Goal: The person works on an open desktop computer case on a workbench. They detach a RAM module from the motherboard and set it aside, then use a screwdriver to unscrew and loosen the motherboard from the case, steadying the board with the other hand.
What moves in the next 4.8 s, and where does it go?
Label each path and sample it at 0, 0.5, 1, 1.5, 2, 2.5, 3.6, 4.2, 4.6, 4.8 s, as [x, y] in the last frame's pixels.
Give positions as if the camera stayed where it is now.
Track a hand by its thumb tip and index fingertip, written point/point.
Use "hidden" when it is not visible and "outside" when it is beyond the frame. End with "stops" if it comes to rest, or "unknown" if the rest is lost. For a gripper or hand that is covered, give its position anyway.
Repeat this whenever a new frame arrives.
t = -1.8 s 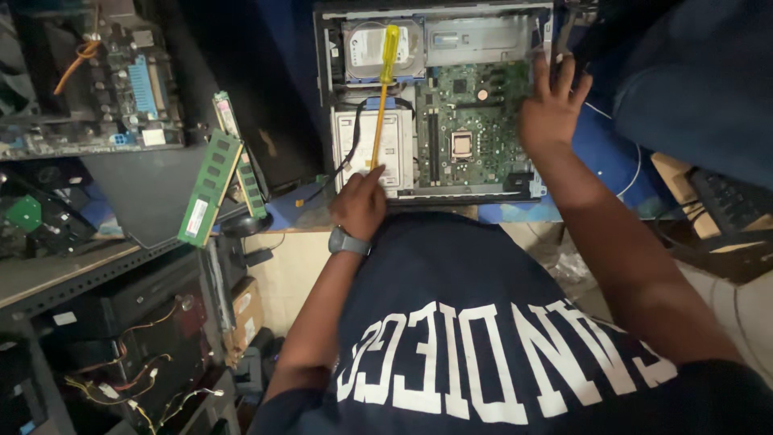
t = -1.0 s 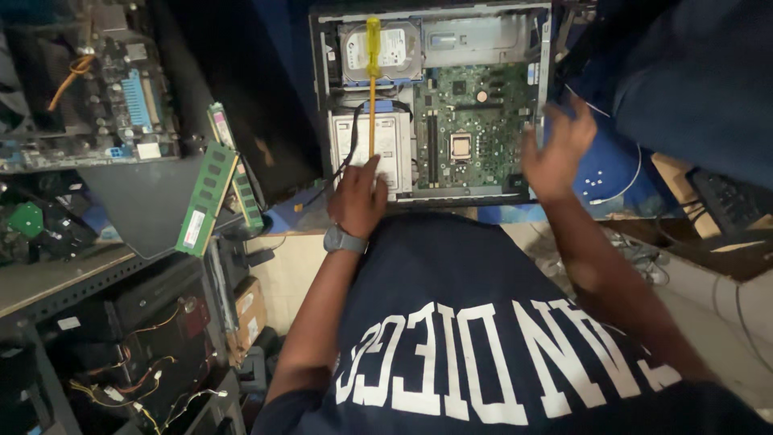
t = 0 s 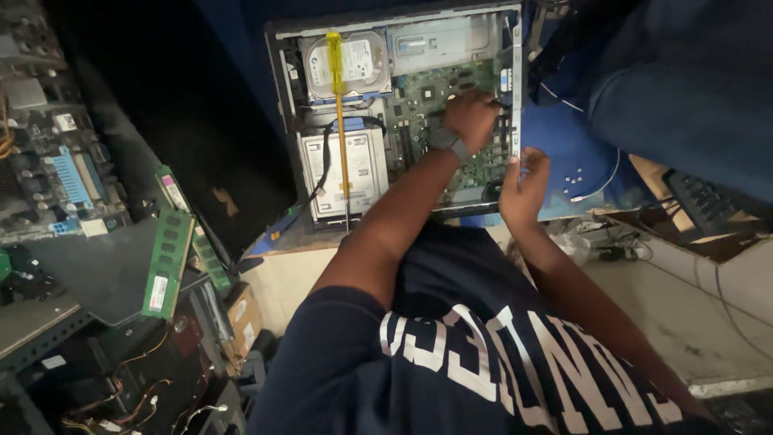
left hand: [495, 116]/[504, 107] [495, 118]/[500, 113] [498, 117]/[499, 112] [495, 116]/[501, 84] [417, 184]/[415, 179] [407, 178]/[403, 174] [406, 182]/[401, 177] [399, 185]/[404, 183] [404, 195]/[415, 181] [368, 178]/[365, 160]
right hand: [514, 154]/[528, 145] [512, 153]/[525, 146] [512, 158]/[519, 153] [511, 160]/[518, 155] [509, 157]/[516, 148] [484, 167]/[490, 166] [485, 154]/[487, 154] [511, 148]/[509, 129] [507, 157]/[506, 141] [503, 154]/[506, 142]

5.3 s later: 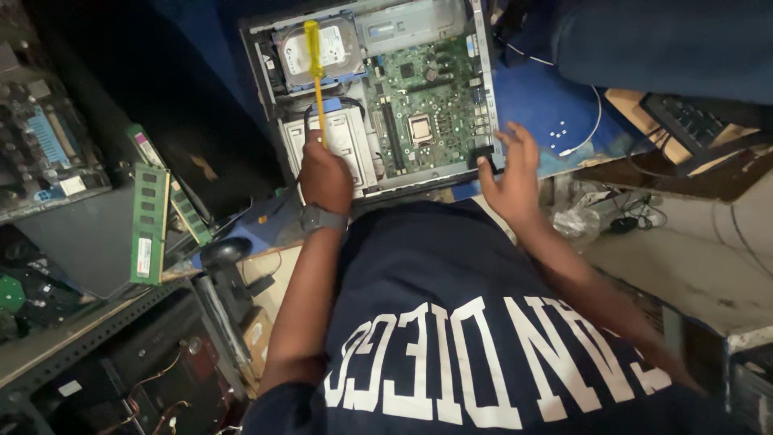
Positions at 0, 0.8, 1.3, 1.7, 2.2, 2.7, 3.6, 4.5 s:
long yellow screwdriver: [320, 106] [489, 182] [592, 155] [607, 166] [564, 132] [464, 142] [462, 154] [527, 159]
small silver screw: hidden hidden hidden hidden [498, 106] [376, 99] [364, 121] [400, 168]
left hand: [331, 153]/[319, 130] [445, 178]/[453, 166] [544, 138]/[549, 135] [551, 132]/[549, 134] [513, 111]/[509, 102] [364, 107]/[374, 101] [359, 120]/[364, 112] [397, 172]/[409, 161]
right hand: [482, 159]/[498, 133] [496, 193]/[517, 196] [574, 191]/[578, 214] [580, 199]/[586, 224] [560, 186]/[565, 200] [503, 177]/[509, 173] [508, 186]/[509, 181] [583, 155]/[586, 131]

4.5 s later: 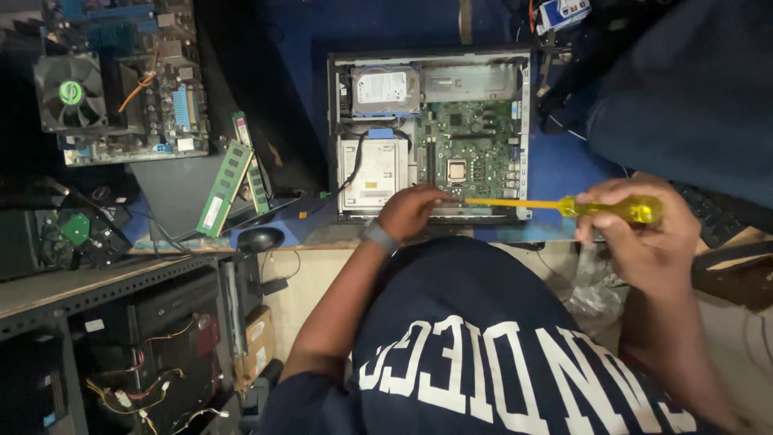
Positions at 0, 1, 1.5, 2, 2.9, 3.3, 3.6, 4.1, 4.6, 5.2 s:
long yellow screwdriver: [550, 205] [478, 81] [474, 82] [473, 83] [462, 77] [468, 70] [473, 67] [474, 61] [464, 61] hidden
left hand: [434, 204]/[446, 197] [443, 123]/[457, 107] [443, 127]/[456, 113] [443, 131]/[454, 116] [465, 95]/[469, 82] [473, 80]/[476, 56] [480, 80]/[480, 70] [482, 71]/[480, 36] [476, 74]/[478, 37] [474, 76]/[477, 58]
right hand: [600, 214]/[605, 195] [482, 83]/[488, 66] [479, 84]/[481, 68] [476, 87]/[478, 72] [446, 92]/[463, 58] [455, 69]/[479, 45] [465, 54]/[502, 55] [474, 50]/[489, 49] [473, 64]/[464, 44] [477, 44]/[505, 52]

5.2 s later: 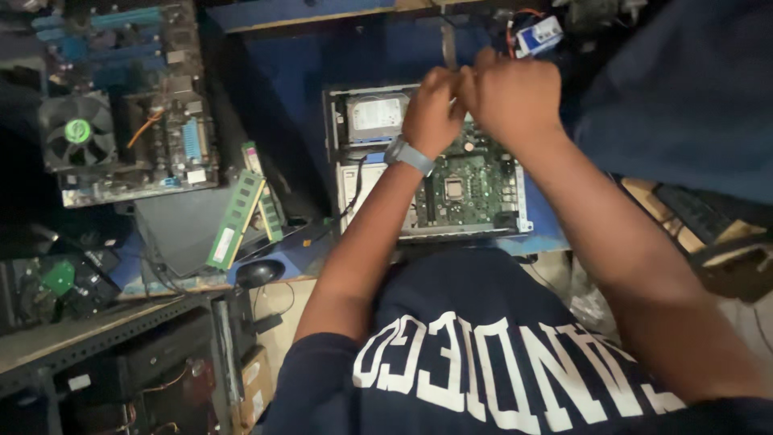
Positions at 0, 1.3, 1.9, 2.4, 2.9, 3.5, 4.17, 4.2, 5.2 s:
long yellow screwdriver: hidden [594, 328] [595, 306] [547, 245] [501, 220] stops
small silver screw: hidden hidden hidden hidden [447, 157] [434, 164] [423, 171] stops
left hand: [461, 101]/[463, 84] [563, 234]/[561, 227] [569, 215]/[576, 209] [512, 160]/[512, 146] [440, 158]/[429, 154] [426, 166]/[416, 162] [413, 172]/[399, 164] [413, 172]/[399, 164] [415, 179]/[405, 169]
right hand: [465, 72]/[491, 77] [564, 372]/[551, 380] [569, 360]/[561, 365] [557, 298]/[555, 308] [530, 263]/[541, 273] [531, 263]/[538, 266] [540, 263]/[540, 260] [541, 263]/[540, 261] [542, 266]/[543, 274]

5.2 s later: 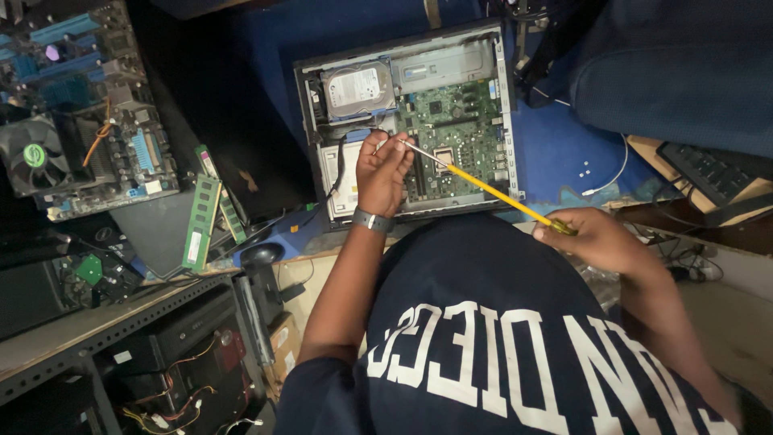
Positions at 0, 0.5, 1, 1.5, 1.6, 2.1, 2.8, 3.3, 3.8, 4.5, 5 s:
long yellow screwdriver: [493, 191] [527, 186] [604, 220] [580, 211] [574, 205] [550, 186] [532, 177] [526, 174] [515, 182] [519, 197] [512, 183]
left hand: [398, 148]/[386, 137] [403, 154]/[398, 137] [466, 186]/[489, 182] [487, 197]/[510, 198] [483, 196]/[507, 197] [473, 193]/[497, 187] [471, 189]/[493, 186] [470, 189]/[493, 183] [482, 197]/[502, 179] [519, 212]/[529, 194] [520, 195]/[526, 161]
right hand: [537, 236]/[540, 243] [624, 220]/[614, 215] [681, 260]/[684, 235] [609, 238]/[610, 218] [602, 232]/[604, 212] [568, 209]/[572, 192] [544, 199]/[546, 182] [534, 197]/[535, 179] [513, 206]/[532, 185] [510, 208]/[531, 189] [510, 201]/[518, 172]

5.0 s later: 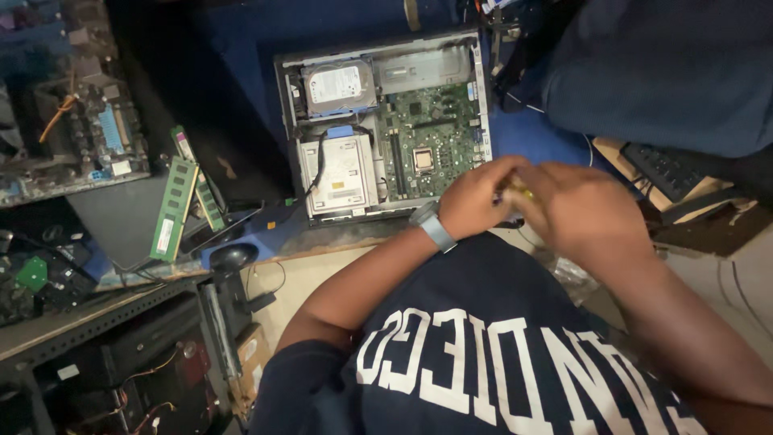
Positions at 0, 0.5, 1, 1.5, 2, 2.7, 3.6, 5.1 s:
long yellow screwdriver: [513, 187] [522, 181] [516, 184] [567, 183] [595, 222] [600, 259] [512, 208] [460, 226]
small silver screw: hidden hidden hidden hidden hidden hidden [440, 157] [379, 188]
left hand: [518, 200]/[523, 167] [512, 197]/[521, 167] [512, 193]/[521, 177] [512, 199]/[518, 191] [553, 171]/[558, 142] [560, 178]/[560, 177] [433, 160]/[437, 158] [372, 187]/[374, 185]
right hand: [516, 204]/[523, 176] [514, 207]/[522, 180] [521, 195]/[541, 182] [607, 197]/[619, 183] [598, 269]/[600, 279] [596, 310]/[597, 325] [546, 246]/[555, 256] [505, 264]/[516, 269]

